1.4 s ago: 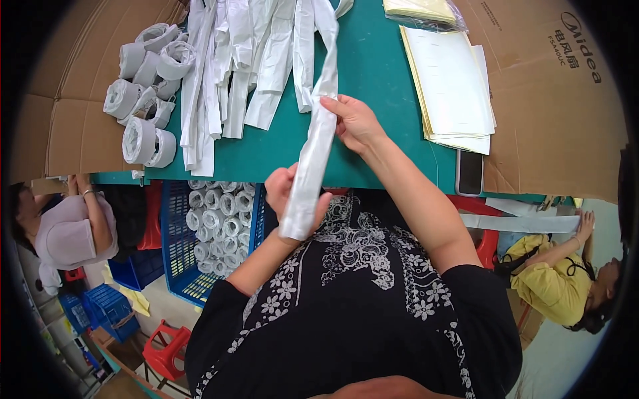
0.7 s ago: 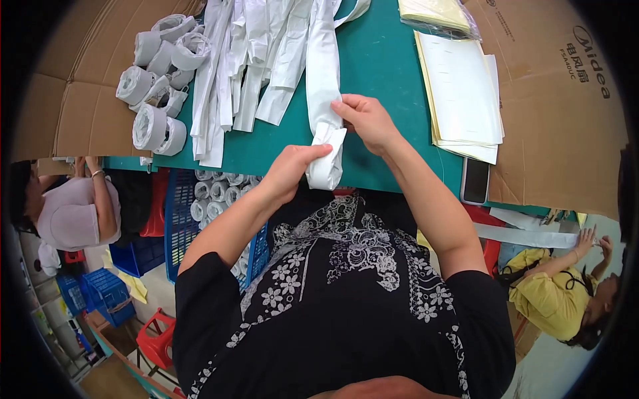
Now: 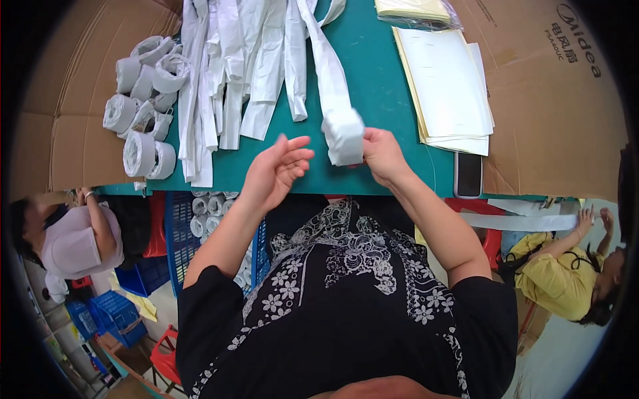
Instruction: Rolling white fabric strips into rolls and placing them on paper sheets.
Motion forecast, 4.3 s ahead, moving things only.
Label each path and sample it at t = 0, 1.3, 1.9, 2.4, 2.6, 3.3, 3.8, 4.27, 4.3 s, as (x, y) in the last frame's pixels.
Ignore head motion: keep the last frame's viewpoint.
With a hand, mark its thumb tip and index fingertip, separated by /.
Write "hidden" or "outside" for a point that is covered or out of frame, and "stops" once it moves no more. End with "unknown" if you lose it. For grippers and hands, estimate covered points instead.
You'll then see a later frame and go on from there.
white wrapped strap: (341, 130) (333, 142) (327, 145) (338, 140) (336, 151) (339, 137) (359, 132) (414, 127) (435, 125)
left hand: (286, 142)/(311, 144) (318, 170)/(322, 155) (323, 148)/(320, 147) (325, 173)/(323, 147) (328, 182)/(326, 162) (343, 160)/(345, 156) (364, 166)/(350, 156) (370, 74)/(368, 69) (387, 82)/(385, 77)
right hand: (342, 138)/(338, 141) (334, 133)/(322, 142) (323, 138)/(315, 104) (330, 123)/(315, 115) (331, 124)/(320, 92) (356, 142)/(340, 136) (365, 150)/(354, 145) (412, 162)/(424, 136) (436, 153)/(446, 132)

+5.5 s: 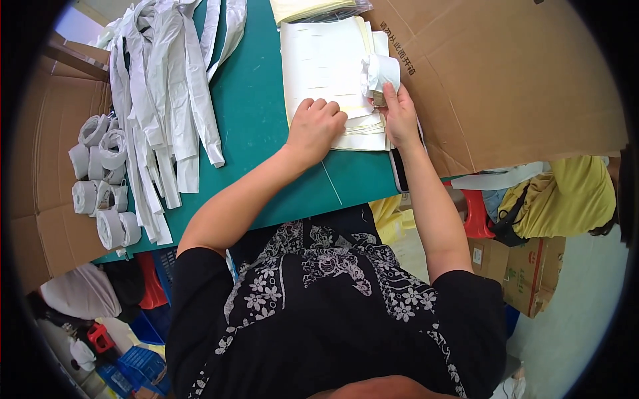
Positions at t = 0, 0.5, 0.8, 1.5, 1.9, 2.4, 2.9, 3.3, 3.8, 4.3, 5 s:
white wrapped strap: (382, 76) (382, 76) (382, 76) (349, 88) (262, 95) (235, 116) (237, 131) (221, 126) (193, 162) (191, 162) (190, 154)
white adhesive paper strip: (344, 112) (350, 124) (352, 122) (172, 120) (215, 146) (239, 161) (222, 171) (229, 168) (225, 168) (227, 168) (231, 168)
left hand: (339, 128)/(336, 123) (339, 131)/(333, 123) (338, 136)/(335, 124) (169, 131)/(169, 122) (198, 151)/(199, 153) (223, 167)/(225, 168) (234, 157)/(217, 161) (231, 167)/(232, 147) (212, 210)/(216, 139) (211, 207)/(209, 131) (211, 201)/(217, 166)
right hand: (389, 84)/(377, 78) (389, 83)/(378, 77) (388, 84)/(376, 78) (347, 110)/(358, 101) (268, 123)/(273, 105) (253, 145)/(255, 123) (245, 165)/(258, 148) (241, 169)/(234, 142) (235, 194)/(203, 181) (220, 202)/(188, 161) (226, 187)/(200, 165)

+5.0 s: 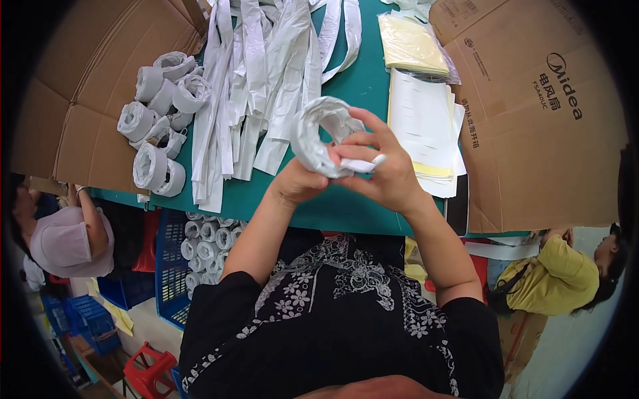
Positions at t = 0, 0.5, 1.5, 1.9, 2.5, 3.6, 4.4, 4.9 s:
white wrapped strap: (327, 136) (345, 167) (345, 177) (322, 191) (180, 136) stops
white wrapped strap: (313, 78) (313, 78) (313, 78) (313, 78) (313, 78) (339, 129) (334, 136) (333, 149)
white adhesive paper strip: (359, 165) (357, 147) (337, 167) (330, 163) hidden hidden hidden hidden
left hand: (327, 185)/(337, 158) (351, 159)/(350, 150) (331, 189)/(338, 172) (312, 178)/(314, 161) (243, 122)/(235, 116) (318, 194)/(336, 187) (330, 203)/(348, 201) (318, 215)/(333, 208)
right hand: (343, 178)/(341, 149) (347, 177)/(346, 157) (342, 163)/(343, 179) (341, 154)/(331, 167) (326, 122)/(332, 122) (332, 125)/(322, 128) (326, 126)/(317, 132) (326, 142)/(318, 147)

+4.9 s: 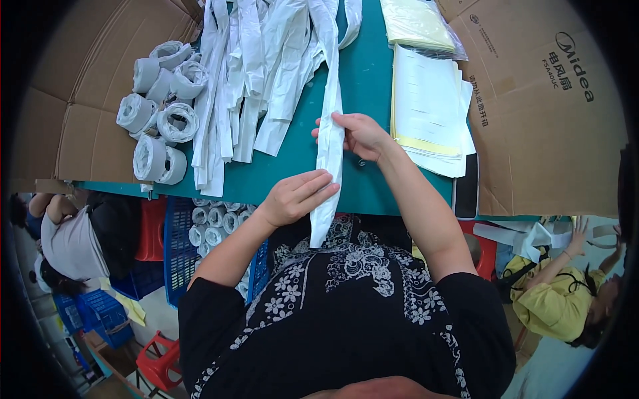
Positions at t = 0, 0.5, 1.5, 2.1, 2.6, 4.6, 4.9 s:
white wrapped strap: (330, 125) (329, 130) (339, 141) (328, 161) (350, 144) (351, 152) (350, 145)
left hand: (321, 195)/(336, 187) (319, 196)/(334, 188) (340, 196)/(343, 187) (324, 146)/(335, 152) (335, 170)/(337, 148) (352, 189)/(354, 174) (354, 181)/(355, 166)
right hand: (327, 120)/(319, 125) (328, 133)/(326, 131) (340, 122)/(332, 125) (344, 144)/(335, 141) (351, 145)/(338, 149) (355, 138)/(337, 133) (352, 141)/(344, 107)

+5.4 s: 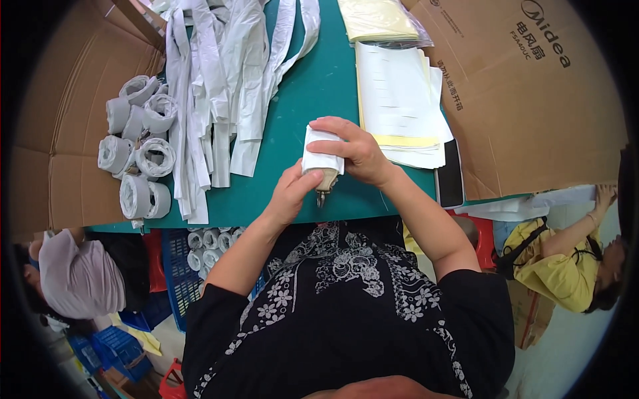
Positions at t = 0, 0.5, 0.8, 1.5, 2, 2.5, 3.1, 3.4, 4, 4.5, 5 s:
white wrapped strap: (323, 158) (374, 138) (475, 114) (468, 110) (430, 98) (420, 99) (359, 123) (352, 129) (340, 124) (320, 142) (330, 144)
white adhesive paper strip: (404, 131) (404, 131) (404, 131) (414, 133) (410, 142) (275, 105) (340, 151) (330, 156) (333, 157) (374, 159) (344, 132)
left hand: (317, 176)/(332, 163) (377, 172)/(368, 142) (404, 131)/(399, 123) (404, 138)/(402, 134) (397, 151)/(401, 149) (261, 100)/(268, 97) (354, 144)/(346, 152) (348, 150)/(333, 156) (335, 159)/(334, 146) (327, 194)/(338, 159) (324, 147)/(303, 117)
right hand: (326, 156)/(315, 143) (384, 156)/(372, 149) (487, 139)/(478, 120) (479, 130)/(470, 112) (443, 101)/(432, 96) (421, 107)/(416, 104) (370, 146)/(372, 124) (359, 157)/(362, 134) (343, 162)/(353, 141) (336, 185)/(351, 146) (348, 172)/(344, 152)

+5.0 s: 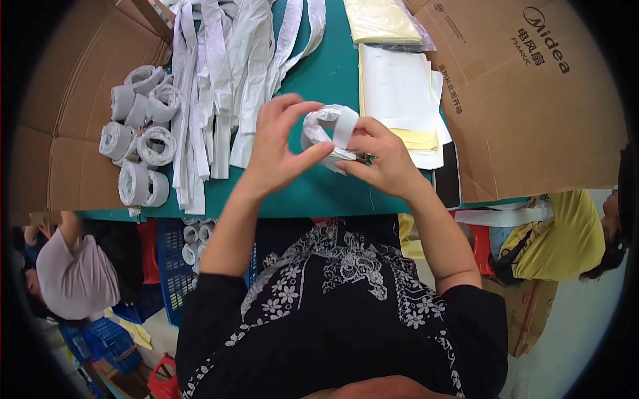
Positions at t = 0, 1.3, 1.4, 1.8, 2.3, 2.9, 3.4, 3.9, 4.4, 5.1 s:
white wrapped strap: (330, 138) (308, 187) (302, 188) (155, 93) (155, 105) stops
white wrapped strap: (217, 62) (217, 62) (217, 62) (217, 62) (217, 56) (310, 85) (312, 109) (307, 125) (308, 122) (303, 132)
white adhesive paper strip: (344, 128) (315, 163) hidden hidden hidden hidden hidden hidden hidden hidden
left hand: (324, 140)/(305, 110) (301, 176)/(304, 159) (296, 179)/(298, 162) (150, 85)/(145, 86) (234, 84)/(226, 92) (310, 172)/(304, 162) (319, 171)/(330, 162) (307, 194)/(321, 185) (306, 191)/(296, 170) (315, 208)/(331, 201)
right hand: (347, 166)/(343, 146) (316, 148)/(306, 164) (309, 153)/(297, 167) (316, 133)/(308, 134) (290, 121)/(289, 125) (310, 88)/(305, 92) (310, 108)/(306, 113) (308, 131)/(305, 130) (312, 120)/(303, 116) (304, 141)/(303, 147)

